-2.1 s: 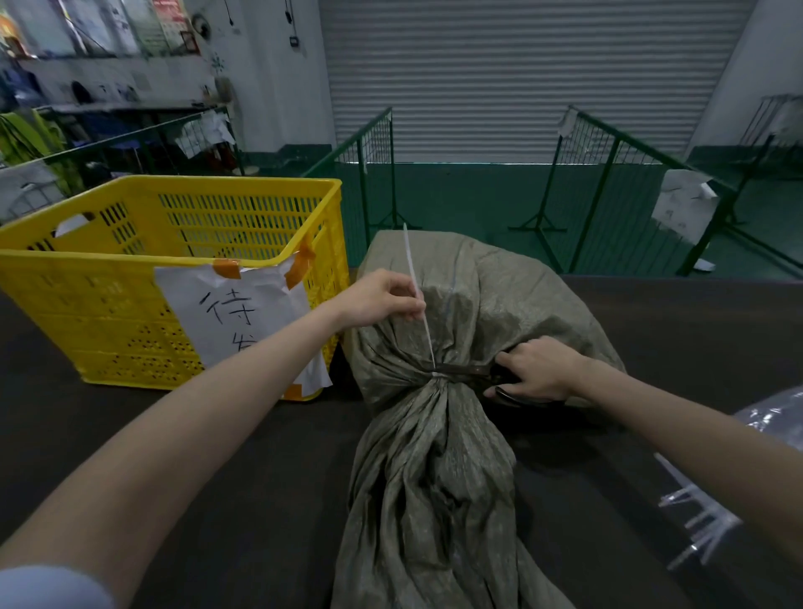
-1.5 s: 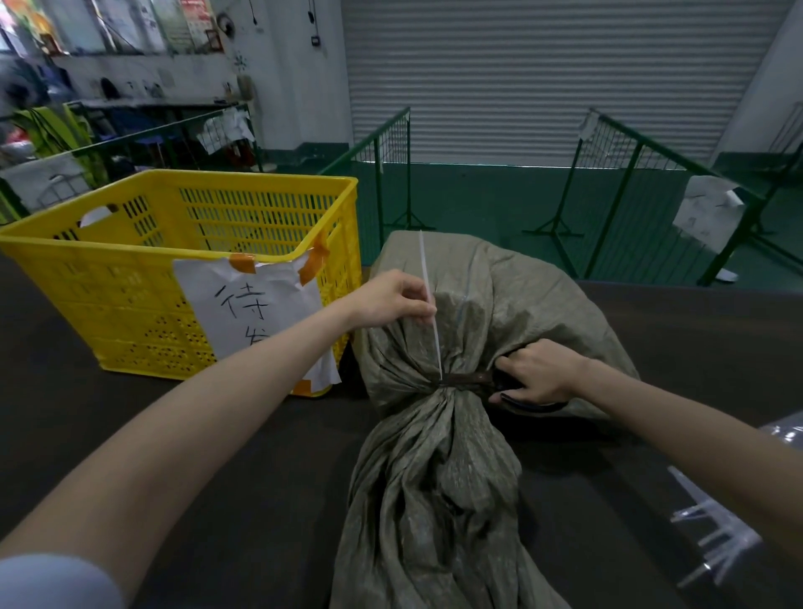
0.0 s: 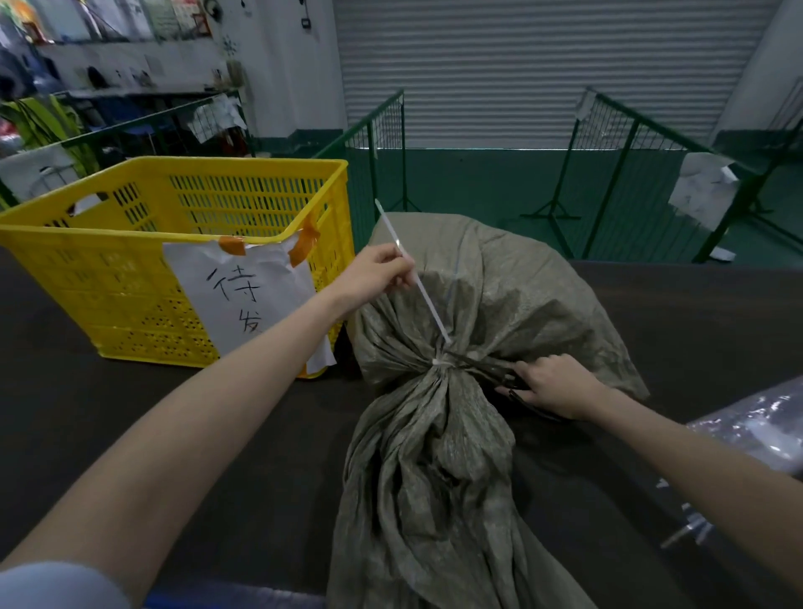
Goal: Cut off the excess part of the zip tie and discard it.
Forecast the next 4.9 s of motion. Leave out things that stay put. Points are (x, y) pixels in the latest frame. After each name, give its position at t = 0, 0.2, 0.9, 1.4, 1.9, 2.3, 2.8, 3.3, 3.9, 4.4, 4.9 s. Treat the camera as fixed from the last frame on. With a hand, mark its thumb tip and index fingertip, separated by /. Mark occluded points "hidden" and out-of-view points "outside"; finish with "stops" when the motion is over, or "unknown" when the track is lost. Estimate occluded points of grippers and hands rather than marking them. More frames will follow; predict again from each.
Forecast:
white zip tie tail: (413, 272) (411, 313) (455, 360) (454, 367) (459, 373) (474, 331) (374, 399) (143, 594) outside outside hidden
black scissors: (499, 374) (537, 402) (619, 448) (619, 426) (608, 422) stops
left hand: (411, 262)/(415, 274) (415, 286)/(413, 304) (460, 344)/(460, 365) (463, 349)/(457, 371) (469, 358)/(473, 377) (477, 331)/(488, 330) (367, 379)/(376, 383) (134, 584)/(141, 583) outside outside outside
right hand: (497, 388)/(517, 371) (524, 408)/(557, 412) (621, 444)/(647, 454) (642, 435)/(649, 428) (613, 427)/(607, 420) (515, 395)/(505, 399) (413, 446)/(406, 463) outside outside outside outside

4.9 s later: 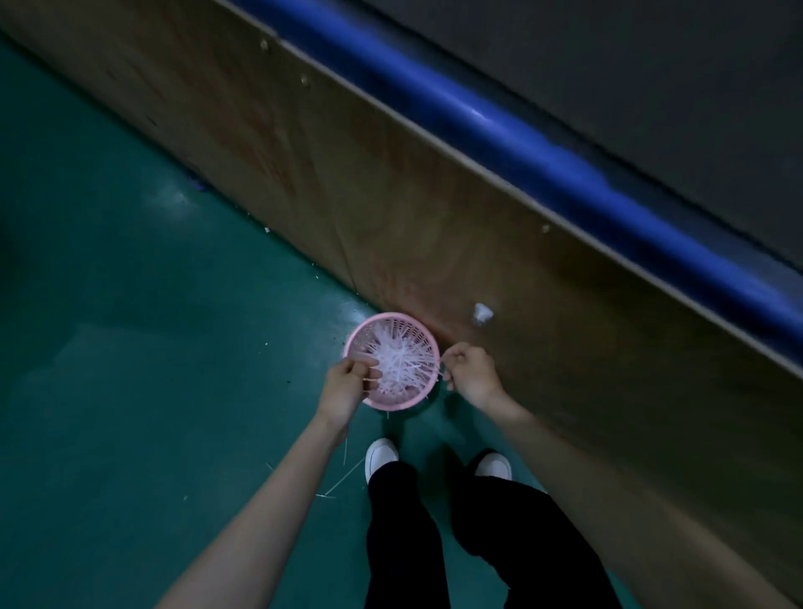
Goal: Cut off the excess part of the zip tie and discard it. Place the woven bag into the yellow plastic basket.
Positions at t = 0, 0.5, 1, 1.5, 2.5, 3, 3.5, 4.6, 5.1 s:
left hand: (361, 370)/(378, 368) (429, 342)/(475, 350) unknown
right hand: (451, 360)/(442, 365) (695, 378)/(682, 393) unknown

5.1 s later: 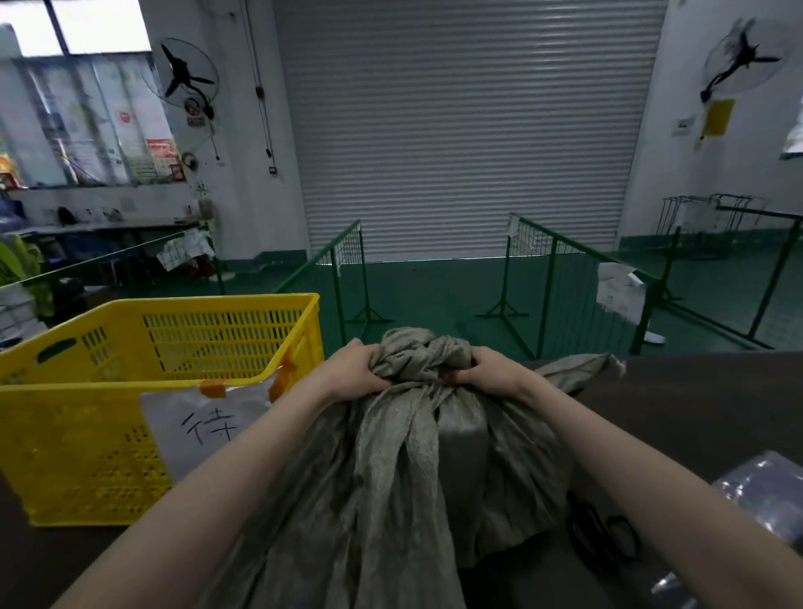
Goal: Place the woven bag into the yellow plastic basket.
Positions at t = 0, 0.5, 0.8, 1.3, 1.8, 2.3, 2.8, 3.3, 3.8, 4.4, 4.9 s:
gray-green woven bag: (433, 439) (432, 404) (419, 312) (235, 231) (130, 189) (83, 254) (107, 340) (106, 357) (114, 355) (142, 366) (169, 329)
left hand: (398, 383)/(393, 368) (399, 355)/(380, 332) (361, 269)/(357, 226) (131, 164)/(114, 131) outside outside (58, 297)/(70, 278) (80, 343)/(81, 314) (67, 339)/(74, 311) (116, 292)/(134, 298) (122, 272)/(139, 284)
right hand: (440, 380)/(442, 366) (456, 308)/(447, 301) (445, 196)/(438, 188) (217, 36)/(180, 34) outside (83, 141)/(71, 132) (161, 304)/(166, 298) (174, 342)/(191, 325) (186, 325)/(192, 310) (96, 292)/(155, 297) (185, 295)/(202, 286)

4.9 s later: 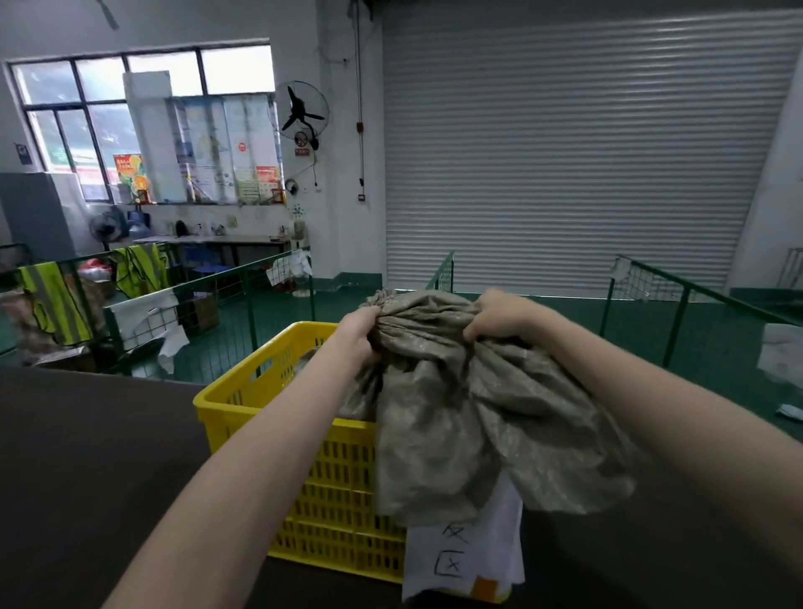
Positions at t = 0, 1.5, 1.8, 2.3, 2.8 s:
gray-green woven bag: (427, 370) (411, 387) (410, 383) (402, 390) (411, 387)
left hand: (383, 307)/(394, 320) (403, 398)/(415, 358) (400, 392)/(410, 354) (411, 396)/(404, 397) (378, 369)/(382, 353)
right hand: (464, 339)/(476, 330) (462, 398)/(442, 356) (480, 370)/(476, 352) (481, 417)/(475, 415) (500, 370)/(492, 364)

